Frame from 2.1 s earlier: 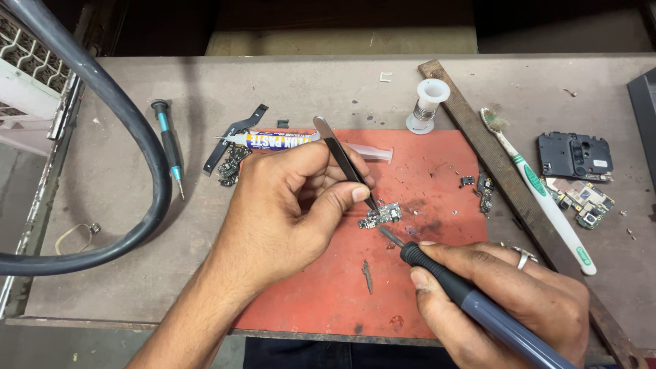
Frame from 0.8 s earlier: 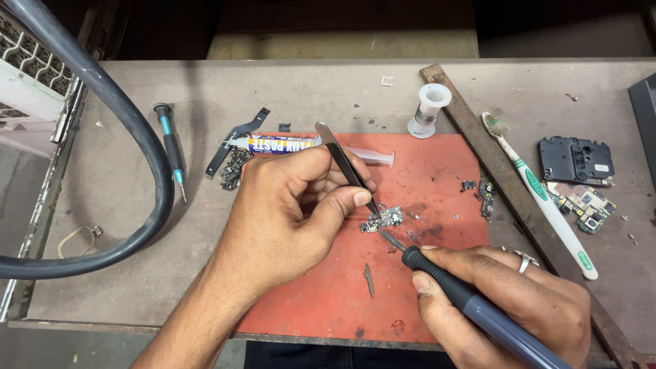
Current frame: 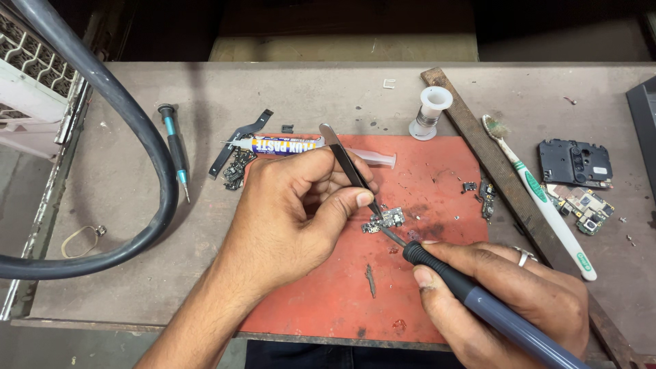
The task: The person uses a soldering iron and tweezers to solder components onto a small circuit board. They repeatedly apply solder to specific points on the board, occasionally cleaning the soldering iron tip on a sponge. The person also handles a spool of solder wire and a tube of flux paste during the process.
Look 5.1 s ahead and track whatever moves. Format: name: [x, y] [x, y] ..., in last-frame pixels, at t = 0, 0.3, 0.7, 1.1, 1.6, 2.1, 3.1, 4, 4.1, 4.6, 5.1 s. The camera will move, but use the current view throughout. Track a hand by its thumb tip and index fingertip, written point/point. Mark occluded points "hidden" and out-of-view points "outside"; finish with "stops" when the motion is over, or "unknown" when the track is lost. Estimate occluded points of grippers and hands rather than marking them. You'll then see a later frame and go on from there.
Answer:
blue and black soldering iron: [475, 297] [472, 297] [468, 301] [464, 306] [469, 300] [474, 299] [471, 301] [488, 284] stops
right hand: [423, 276]/[433, 249] [421, 274]/[434, 247] [420, 277]/[431, 245] [417, 283]/[425, 254] [421, 276]/[433, 244] [423, 273]/[434, 243] [420, 277]/[431, 240] [435, 261]/[437, 241] stops

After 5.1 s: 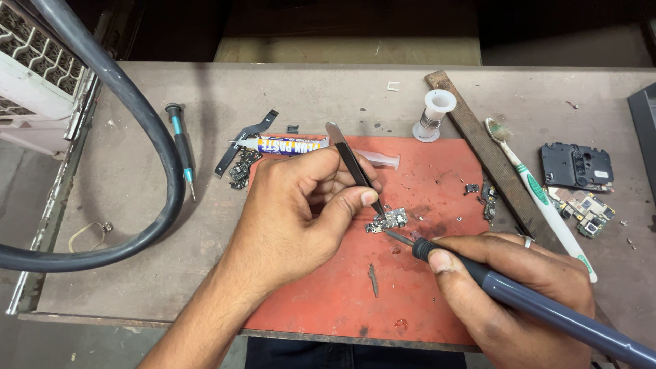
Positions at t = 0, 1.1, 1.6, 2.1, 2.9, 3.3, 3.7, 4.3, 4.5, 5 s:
black metal tweezers: [355, 169] [338, 215] [339, 216] [339, 214] stops
left hand: [365, 192]/[370, 183] [357, 228]/[353, 218] [357, 228]/[354, 217] [355, 227]/[347, 229] [356, 228]/[350, 227] [356, 228]/[349, 227] [356, 227]/[347, 228] [355, 227]/[346, 233] [355, 227]/[348, 230] [355, 226]/[350, 226]

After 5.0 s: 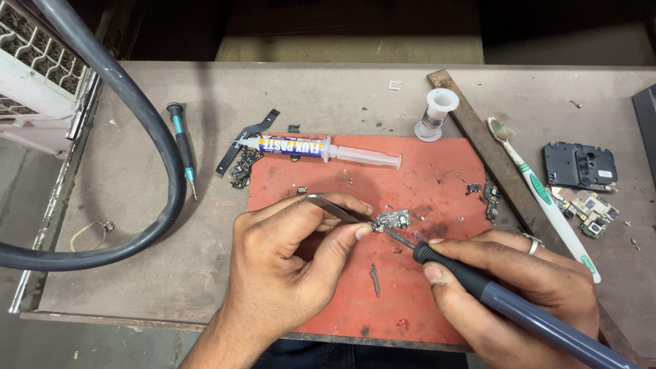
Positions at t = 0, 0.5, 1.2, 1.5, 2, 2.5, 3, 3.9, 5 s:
blue and black soldering iron: [490, 294] [491, 291] [491, 291] [490, 291] [491, 290] [490, 290] [489, 293] [492, 291] [507, 281]
right hand: [437, 271]/[439, 242] [440, 270]/[441, 241] [439, 266]/[441, 240] [439, 266]/[442, 240] [440, 265]/[443, 240] [439, 267]/[443, 240] [436, 268]/[441, 240] [438, 270]/[443, 242] [453, 261]/[452, 234]

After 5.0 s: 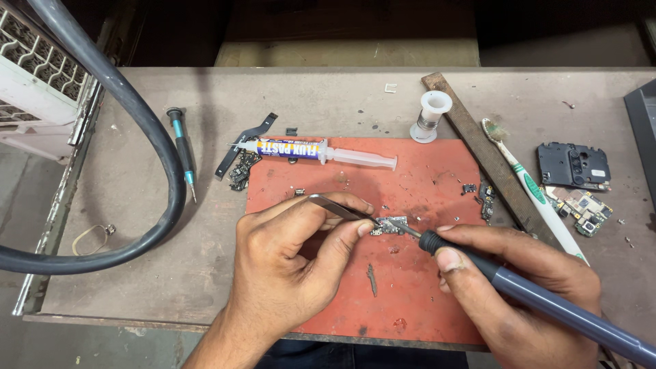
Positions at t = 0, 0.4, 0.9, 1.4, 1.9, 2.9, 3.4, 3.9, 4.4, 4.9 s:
blue and black soldering iron: [502, 280] [500, 278] [492, 282] [481, 293] [478, 294] [475, 297] [475, 299] stops
left hand: [359, 223]/[347, 232] [359, 224]/[348, 230] [358, 224]/[346, 231] [359, 224]/[348, 228] [356, 222]/[351, 224] [356, 223]/[357, 215] [356, 221]/[357, 218] [356, 221]/[358, 216] stops
right hand: [450, 261]/[448, 235] [451, 264]/[449, 239] [445, 265]/[446, 242] [434, 276]/[438, 242] [433, 277]/[437, 243] [432, 285]/[435, 246] stops

